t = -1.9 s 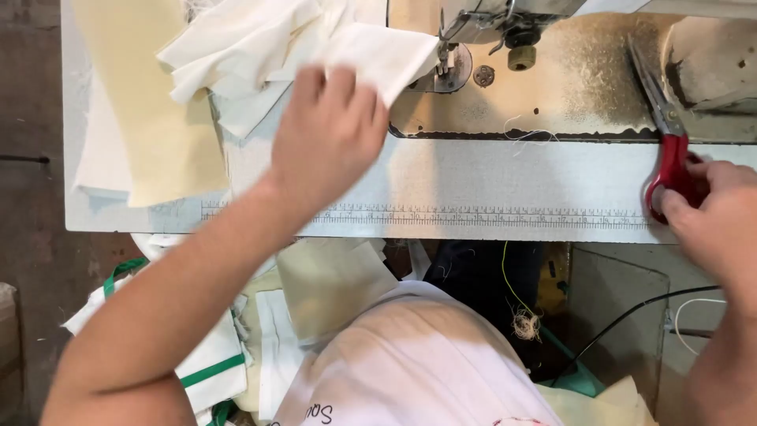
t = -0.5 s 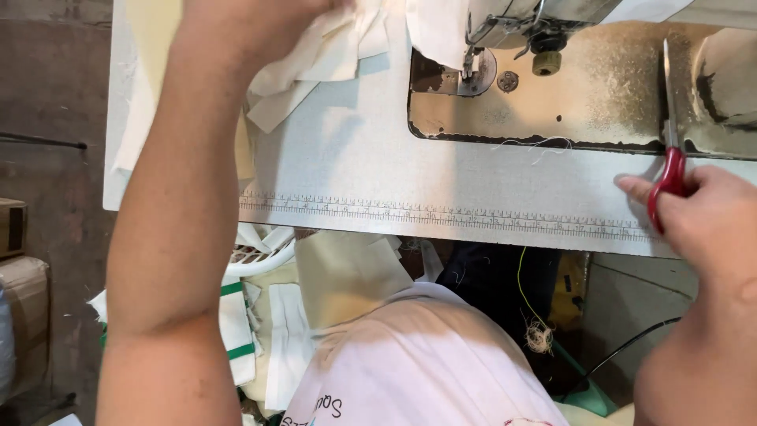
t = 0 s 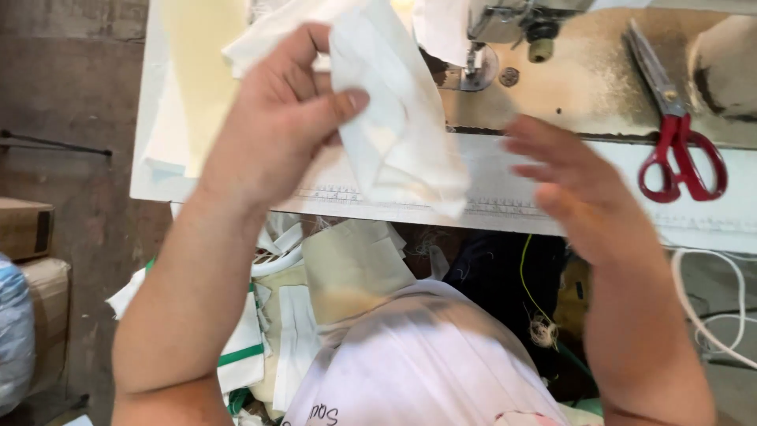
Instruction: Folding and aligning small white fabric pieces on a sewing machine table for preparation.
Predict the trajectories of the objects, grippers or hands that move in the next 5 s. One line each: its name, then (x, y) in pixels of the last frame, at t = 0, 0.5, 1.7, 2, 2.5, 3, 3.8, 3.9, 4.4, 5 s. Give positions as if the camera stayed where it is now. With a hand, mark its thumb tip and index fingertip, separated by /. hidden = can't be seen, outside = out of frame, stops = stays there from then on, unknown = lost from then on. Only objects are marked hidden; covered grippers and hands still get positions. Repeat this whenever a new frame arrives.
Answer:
red-handled scissors: (673, 121) (673, 121) (679, 125) (640, 260) (521, 259) (653, 163) (686, 112) stops
small white fabric piece: (396, 112) (452, 201) (437, 205) (419, 199) (410, 203) (418, 188) (445, 193) (446, 193) (445, 191) (450, 195)
left hand: (363, 100)/(353, 55) (426, 197)/(425, 184) (466, 238)/(472, 222) (449, 203)/(441, 195) (439, 218)/(429, 206) (413, 178)/(398, 151) (394, 131)/(401, 144) (390, 130)/(400, 147) (401, 146)/(388, 145) (422, 156)/(401, 134)
right hand: (548, 186)/(521, 130) (472, 162)/(469, 122) (676, 184)/(703, 177) (651, 303)/(636, 301) (535, 292)/(543, 310) (612, 195)/(640, 206) (514, 169)/(512, 172) (518, 165)/(510, 170) (506, 177)/(507, 175) (498, 174)/(510, 177)

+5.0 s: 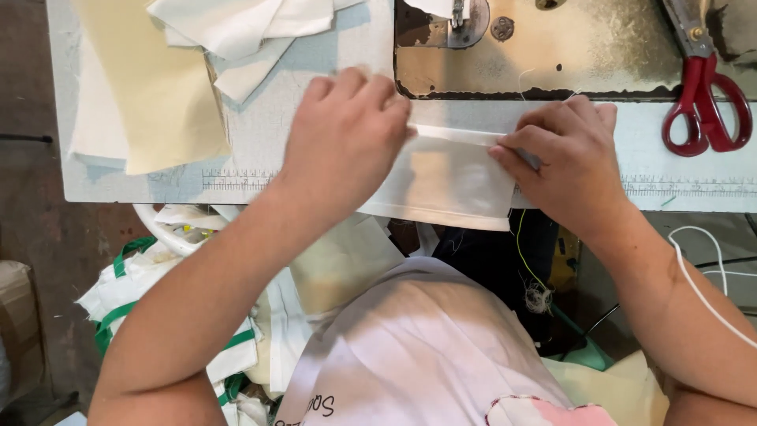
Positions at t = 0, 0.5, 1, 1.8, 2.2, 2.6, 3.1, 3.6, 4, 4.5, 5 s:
small white fabric piece: (438, 174) (439, 175) (436, 173) (436, 177) (431, 170) (423, 179) (432, 164) (435, 137) (431, 129) (427, 106) (429, 104)
left hand: (403, 131)/(377, 107) (360, 122)/(375, 132) (388, 128)/(386, 113) (378, 133)/(384, 133) (374, 117)/(384, 119) (361, 111)/(377, 131) (464, 161)/(451, 99) (470, 128)/(462, 79) (447, 91)/(456, 55) (457, 92)/(451, 45) (460, 107)/(453, 42)
right hand: (489, 146)/(502, 149) (494, 146)/(503, 145) (500, 143)/(503, 130) (510, 140)/(505, 140) (510, 149)/(509, 146) (501, 168)/(497, 173) (483, 223)/(482, 206) (461, 122)/(470, 77) (458, 109)/(465, 81) (459, 90)/(463, 44) (693, 47)/(715, 21)

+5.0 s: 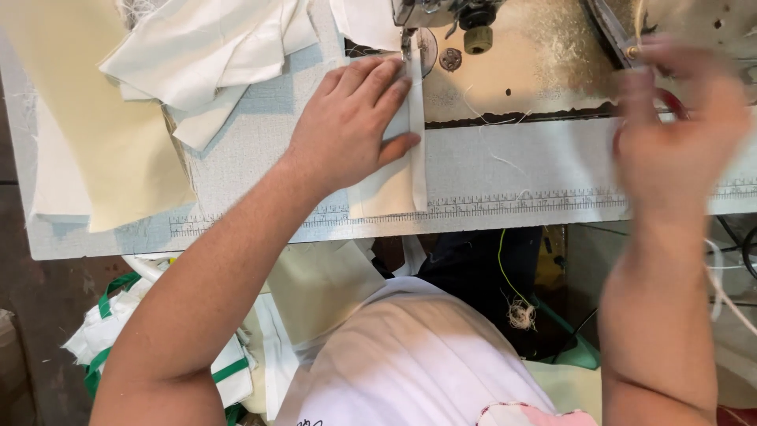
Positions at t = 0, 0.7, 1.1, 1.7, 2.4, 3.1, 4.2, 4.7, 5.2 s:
small white fabric piece: (388, 136) (387, 143) (384, 150) (383, 156) (379, 159) (380, 118) (381, 33) (338, 49) (338, 49)
left hand: (418, 137)/(405, 77) (415, 183)/(395, 106) (408, 181)/(378, 103) (423, 130)/(420, 74) (408, 191)/(411, 133) (408, 185)/(399, 123) (408, 66)/outside (302, 24)/(292, 6) (255, 39)/outside
right hand: (622, 75)/(638, 50) (485, 210)/(472, 200) (424, 169)/(414, 163) (420, 184)/(412, 178) (458, 200)/(421, 193) (449, 200)/(416, 188) (705, 91)/(693, 86) (650, 124)/(661, 97) (405, 269)/(384, 242)

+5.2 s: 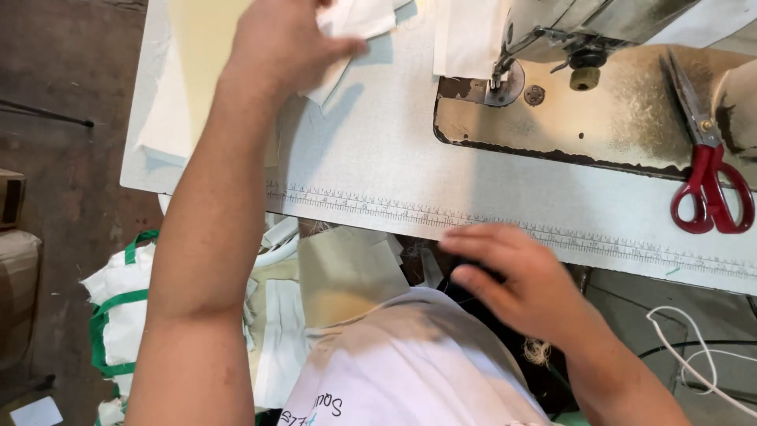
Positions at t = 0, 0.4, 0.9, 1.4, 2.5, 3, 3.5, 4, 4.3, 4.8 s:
small white fabric piece: (331, 21) (297, 15) (421, 190) (467, 183) (446, 212) (449, 207) (444, 204) (443, 200) (439, 202) (432, 208)
left hand: (368, 44)/(334, 3) (290, 38)/(295, 45) (436, 124)/(417, 113) (420, 224)/(415, 167) (402, 143)/(409, 158) (392, 142)/(403, 156) (407, 140)/(405, 145) (411, 133)/(408, 139) (389, 135)/(402, 149) (449, 192)/(415, 145)
right hand: (457, 274)/(441, 246) (487, 239)/(475, 215) (483, 188)/(488, 143) (396, 249)/(400, 179) (519, 198)/(519, 188) (524, 192)/(515, 195) (520, 199)/(518, 196) (519, 199)/(515, 196) (511, 206)/(511, 212) (480, 266)/(478, 251)

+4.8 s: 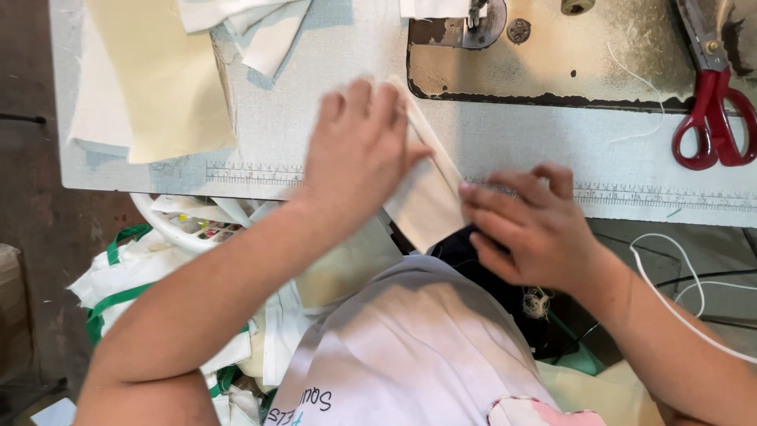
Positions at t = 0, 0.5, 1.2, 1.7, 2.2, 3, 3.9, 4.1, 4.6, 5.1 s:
small white fabric piece: (414, 172) (436, 134) (448, 97) (448, 96) (456, 73) (453, 89) (449, 91) (447, 89) (451, 82) (464, 23)
left hand: (433, 152)/(390, 102) (464, 146)/(467, 73) (471, 116)/(466, 43) (469, 115)/(468, 43) (476, 165)/(456, 90) (462, 90)/(471, 45) (459, 136)/(466, 91) (457, 154)/(459, 96) (452, 156)/(455, 87) (465, 105)/(462, 32)
right hand: (472, 230)/(469, 214) (469, 131)/(477, 80) (475, 96)/(484, 38) outside (610, 143)/(613, 136) (473, 152)/(467, 152) (504, 176)/(464, 165) (515, 174)/(477, 159) (489, 182)/(469, 165) (483, 131)/(478, 113)

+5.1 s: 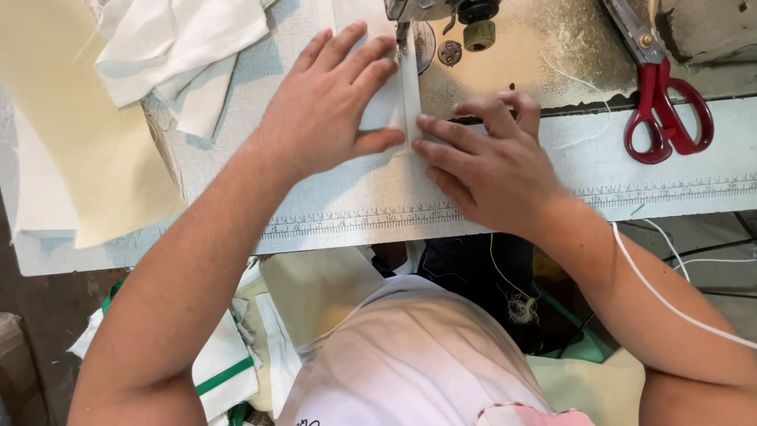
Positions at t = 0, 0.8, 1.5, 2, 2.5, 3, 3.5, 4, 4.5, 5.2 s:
small white fabric piece: (373, 73) (383, 37) (351, 42) stops
small white fabric piece: (177, 41) (177, 41) (218, 14) (357, 146) (397, 170) (376, 180) (382, 193) (381, 192) (381, 189) (385, 198)
left hand: (406, 137)/(391, 64) (402, 48)/outside (243, 43)/outside (361, 211)/(362, 198) (354, 180)/(335, 153) (320, 142)/(327, 148) (292, 149)/(315, 159) (271, 146)/(305, 156) (307, 154)/(312, 146) (287, 151)/(306, 166)

